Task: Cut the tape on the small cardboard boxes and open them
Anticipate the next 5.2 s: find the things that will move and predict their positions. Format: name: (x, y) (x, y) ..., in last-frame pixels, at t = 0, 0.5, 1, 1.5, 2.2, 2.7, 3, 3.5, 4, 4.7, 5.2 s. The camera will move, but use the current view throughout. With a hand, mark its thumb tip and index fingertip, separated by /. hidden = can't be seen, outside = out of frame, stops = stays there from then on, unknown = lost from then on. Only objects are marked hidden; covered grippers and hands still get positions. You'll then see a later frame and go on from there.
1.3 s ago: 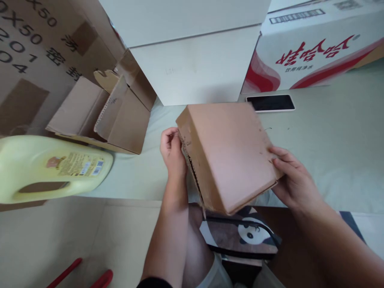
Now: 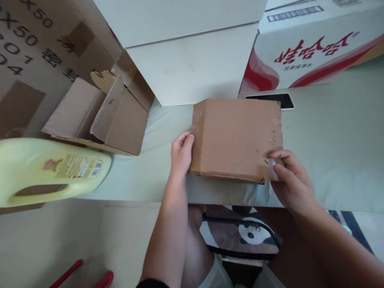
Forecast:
left hand: (194, 133)/(196, 137) (185, 136)/(192, 128) (191, 134)/(193, 131) (191, 134)/(191, 137) (190, 135)/(188, 143) (190, 135)/(188, 143) (190, 135)/(188, 144) (190, 135)/(188, 144) stops

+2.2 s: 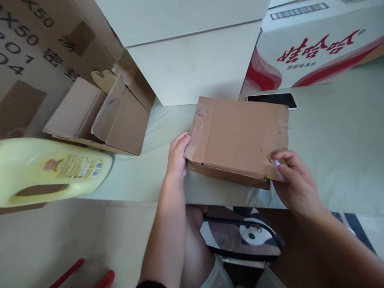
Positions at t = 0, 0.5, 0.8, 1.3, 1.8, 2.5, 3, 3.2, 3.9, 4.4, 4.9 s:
right hand: (274, 164)/(275, 159) (274, 164)/(275, 160) (273, 164)/(274, 161) (273, 164)/(274, 161) (272, 165)/(274, 162) (271, 165)/(273, 161) (270, 165)/(272, 162) (268, 166)/(272, 163) stops

